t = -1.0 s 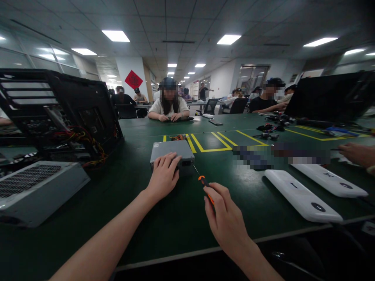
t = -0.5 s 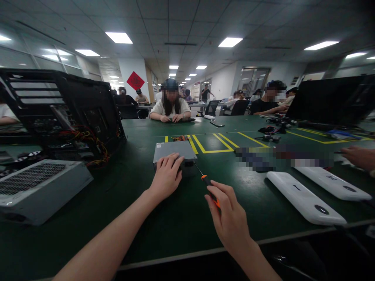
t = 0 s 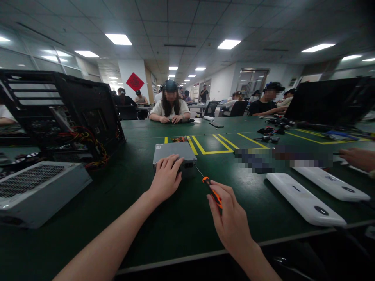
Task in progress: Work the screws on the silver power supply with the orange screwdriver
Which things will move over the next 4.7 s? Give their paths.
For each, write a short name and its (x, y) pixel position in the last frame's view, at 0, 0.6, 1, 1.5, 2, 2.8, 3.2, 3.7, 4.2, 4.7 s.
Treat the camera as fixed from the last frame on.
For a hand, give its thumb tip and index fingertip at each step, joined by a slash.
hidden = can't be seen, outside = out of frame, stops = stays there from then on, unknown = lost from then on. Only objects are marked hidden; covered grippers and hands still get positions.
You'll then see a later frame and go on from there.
orange and black screwdriver: (208, 183) (211, 183) (212, 185) (213, 188) (213, 188) (212, 189) (212, 187) (198, 185) (193, 189) (193, 191)
right hand: (212, 197)/(209, 186) (219, 202)/(213, 194) (218, 201)/(213, 191) (218, 207)/(213, 200) (219, 208)/(215, 199) (222, 208)/(216, 199) (219, 208)/(213, 198) (193, 205)/(189, 201) (195, 222)/(188, 211) (193, 228)/(189, 207)

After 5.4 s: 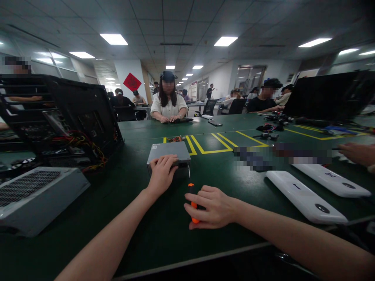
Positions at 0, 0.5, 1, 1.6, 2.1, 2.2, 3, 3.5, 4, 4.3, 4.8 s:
orange and black screwdriver: (192, 191) (196, 187) (197, 185) (197, 186) (195, 188) (194, 188) (195, 188) (194, 188) (192, 190) (194, 189) (196, 185)
right hand: (192, 230)/(187, 209) (201, 218)/(193, 201) (199, 211)/(200, 196) (198, 218)/(198, 199) (198, 222)/(191, 203) (197, 220)/(190, 204) (197, 218)/(192, 204) (195, 221)/(189, 205) (194, 223)/(188, 207) (196, 221)/(192, 205) (195, 216)/(196, 203)

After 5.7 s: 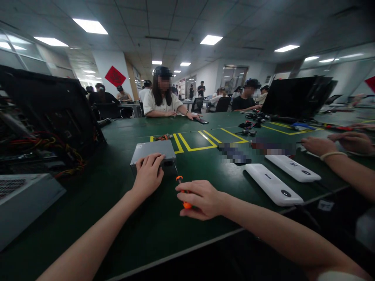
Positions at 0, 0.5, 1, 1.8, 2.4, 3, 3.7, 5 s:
left hand: (160, 167)/(165, 156) (160, 169)/(165, 156) (161, 169)/(165, 155) (162, 170)/(167, 155) (162, 171)/(166, 155) (161, 170)/(166, 155) (161, 170)/(166, 155) (163, 175)/(170, 167)
right hand: (181, 216)/(180, 200) (182, 203)/(180, 194) (177, 215)/(179, 202) (177, 222)/(175, 204) (181, 217)/(180, 195) (181, 214)/(174, 196) (179, 221)/(180, 196) (178, 218)/(180, 198)

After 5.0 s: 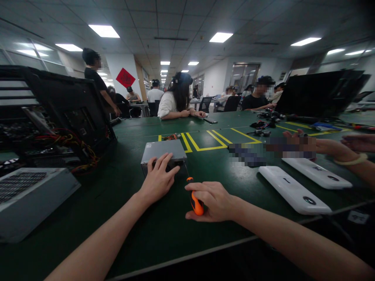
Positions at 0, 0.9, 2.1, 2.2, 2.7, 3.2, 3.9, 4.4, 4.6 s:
right hand: (189, 221)/(192, 199) (189, 220)/(190, 197) (188, 222)/(185, 200) (188, 224)/(189, 200) (191, 223)/(190, 198) (192, 219)/(192, 196) (189, 215)/(189, 198) (190, 218)/(192, 197) (191, 216)/(185, 195)

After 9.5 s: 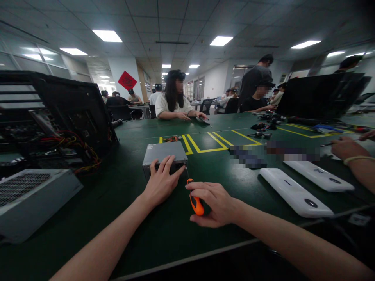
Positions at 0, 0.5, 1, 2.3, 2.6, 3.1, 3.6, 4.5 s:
right hand: (192, 221)/(190, 197) (192, 219)/(187, 198) (194, 223)/(190, 201) (193, 223)/(192, 200) (192, 221)/(188, 202) (191, 223)/(190, 205) (192, 222)/(193, 205) (190, 228)/(189, 204)

